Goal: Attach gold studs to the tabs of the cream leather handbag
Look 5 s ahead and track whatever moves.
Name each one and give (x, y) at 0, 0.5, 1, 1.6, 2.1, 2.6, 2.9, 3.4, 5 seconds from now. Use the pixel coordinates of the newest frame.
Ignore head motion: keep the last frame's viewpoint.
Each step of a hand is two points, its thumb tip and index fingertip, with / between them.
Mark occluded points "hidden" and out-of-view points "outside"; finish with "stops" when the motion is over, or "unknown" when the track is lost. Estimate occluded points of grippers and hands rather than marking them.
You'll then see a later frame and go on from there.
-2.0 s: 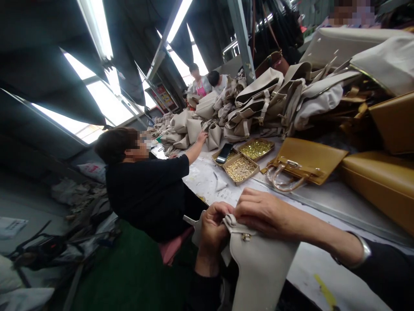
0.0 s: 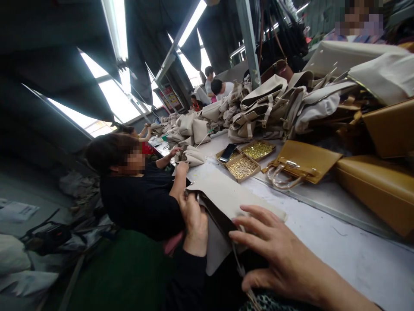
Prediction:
cream leather handbag: (230, 212) (235, 226) (269, 240) (279, 247) (273, 237) (272, 234) (275, 238) (294, 221) hidden
left hand: (195, 188)/(191, 186) (210, 201)/(206, 197) (231, 240)/(225, 242) (279, 212)/(278, 212) (282, 199)/(279, 193) (287, 200)/(286, 195) (285, 206)/(292, 205) (274, 187)/(276, 195) unknown
right hand: (244, 289)/(232, 238) (254, 226)/(258, 205) (292, 202)/(292, 202) (301, 206)/(296, 201) (298, 204)/(290, 197) (302, 202)/(297, 195) (302, 195)/(302, 194) (282, 177)/(283, 182) (230, 158)/(232, 155)

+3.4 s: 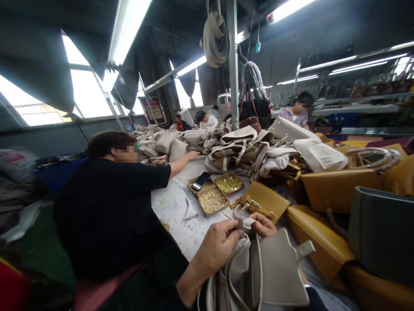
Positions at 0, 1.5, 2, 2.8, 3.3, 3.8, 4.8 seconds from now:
cream leather handbag: (256, 272) hidden hidden (249, 265) (263, 273) (260, 272) (259, 272)
small gold stud: hidden hidden hidden (241, 186) (252, 215) (248, 213) (246, 215)
right hand: (249, 220)/(249, 225) (203, 188)/(205, 186) (202, 188)/(204, 186) (242, 187)/(243, 187) (256, 217)/(255, 217) (252, 215)/(251, 215) (251, 217)/(250, 216)

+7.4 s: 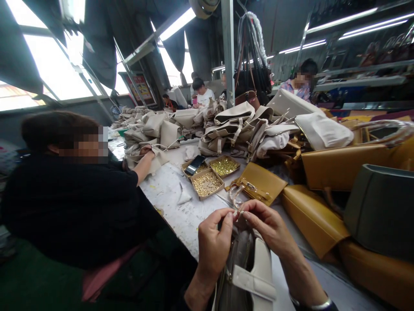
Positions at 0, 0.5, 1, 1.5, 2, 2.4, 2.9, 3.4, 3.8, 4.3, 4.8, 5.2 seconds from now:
cream leather handbag: (246, 272) (242, 276) (244, 280) (235, 276) (219, 280) (217, 282) (221, 285) (230, 283) (223, 271) (222, 257) stops
small gold stud: (237, 213) (262, 225) (282, 260) hidden hidden hidden hidden hidden hidden hidden hidden hidden
left hand: (229, 214)/(235, 213) (232, 226)/(252, 216) (249, 229)/(255, 226) (228, 210)/(229, 210) (217, 211)/(214, 217) (212, 224)/(220, 222) (218, 228)/(219, 228) (216, 213)/(215, 219) (213, 215)/(209, 221) (213, 213)/(209, 220) stops
right hand: (246, 214)/(242, 217) (266, 223)/(264, 225) (285, 256)/(283, 259) (244, 222)/(242, 231) unknown

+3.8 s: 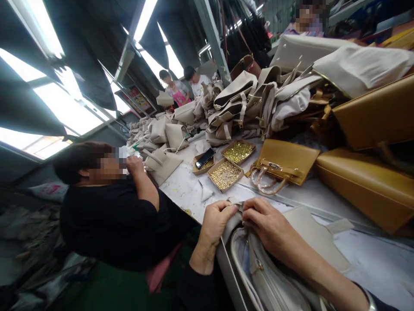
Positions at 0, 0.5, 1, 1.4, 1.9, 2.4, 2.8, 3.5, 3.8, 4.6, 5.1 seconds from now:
cream leather handbag: (265, 268) (260, 253) (259, 251) (261, 251) (263, 253) (263, 255) (264, 260) (265, 265) (269, 265) (265, 262) (266, 258)
left hand: (238, 209)/(236, 215) (238, 206)/(236, 214) (240, 205)/(236, 214) (242, 206)/(238, 214) (242, 207)/(239, 214) (241, 207)/(238, 215) (241, 207)/(238, 215) (243, 215)/(244, 207) (241, 213)/(242, 206) (244, 214)/(241, 212) (245, 213)/(243, 208)
right hand: (249, 220)/(245, 226) (246, 210)/(243, 214) (246, 211)/(243, 214) (247, 210)/(245, 212) (246, 211)/(248, 212) (245, 211)/(250, 211) (246, 211)/(251, 211) (253, 211)/(248, 209) (249, 208)/(247, 208) (243, 207)/(245, 205) (248, 208)/(245, 206)

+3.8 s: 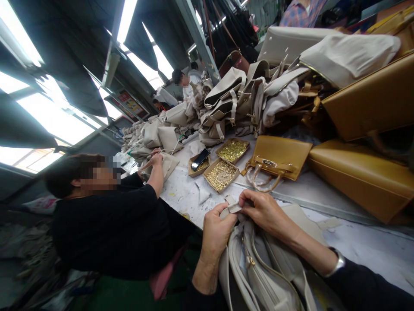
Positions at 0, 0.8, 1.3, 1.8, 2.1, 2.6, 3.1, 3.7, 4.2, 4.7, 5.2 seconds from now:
cream leather handbag: (267, 266) (263, 263) (264, 259) (269, 261) (267, 258) (269, 257) (272, 258) (270, 255) (273, 257) (272, 261) (269, 258)
left hand: (237, 214)/(238, 207) (239, 215)/(237, 213) (241, 214)/(239, 208) (242, 210)/(240, 205) (246, 212)/(243, 209) (248, 211)/(246, 205) (249, 209)/(247, 203) (244, 213)/(243, 207) (240, 211)/(239, 206) (243, 213)/(242, 209) (244, 210)/(244, 206)
right hand: (245, 208)/(242, 208) (239, 208)/(240, 206) (243, 208)/(241, 206) (241, 205)/(246, 206) (246, 208)/(246, 206) (250, 207)/(248, 206) (251, 207)/(250, 206) (243, 204)/(246, 202) (250, 211)/(244, 212) (244, 209)/(249, 216) (248, 206)/(249, 213)

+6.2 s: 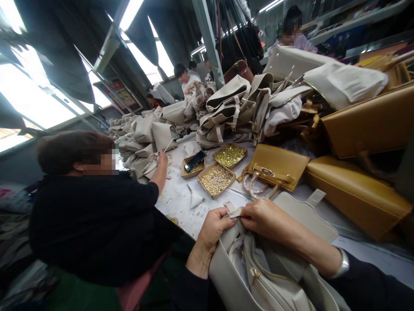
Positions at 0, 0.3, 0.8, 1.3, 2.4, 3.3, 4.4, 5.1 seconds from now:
cream leather handbag: (267, 266) (264, 256) (256, 242) (259, 253) (263, 266) (243, 242) (241, 238) (236, 243)
left hand: (240, 221)/(237, 219) (242, 215)/(238, 219) (241, 211)/(240, 214) (237, 212)/(239, 211) (225, 240)/(234, 234) (215, 225)/(220, 219) (220, 223)/(228, 218) (215, 230)/(221, 225)
right hand: (246, 219)/(247, 225) (248, 218)/(250, 223) (247, 214)/(250, 221) (243, 211)/(246, 217) (230, 235)/(232, 235) (243, 214)/(240, 216) (217, 184)/(217, 186) (211, 192)/(210, 196)

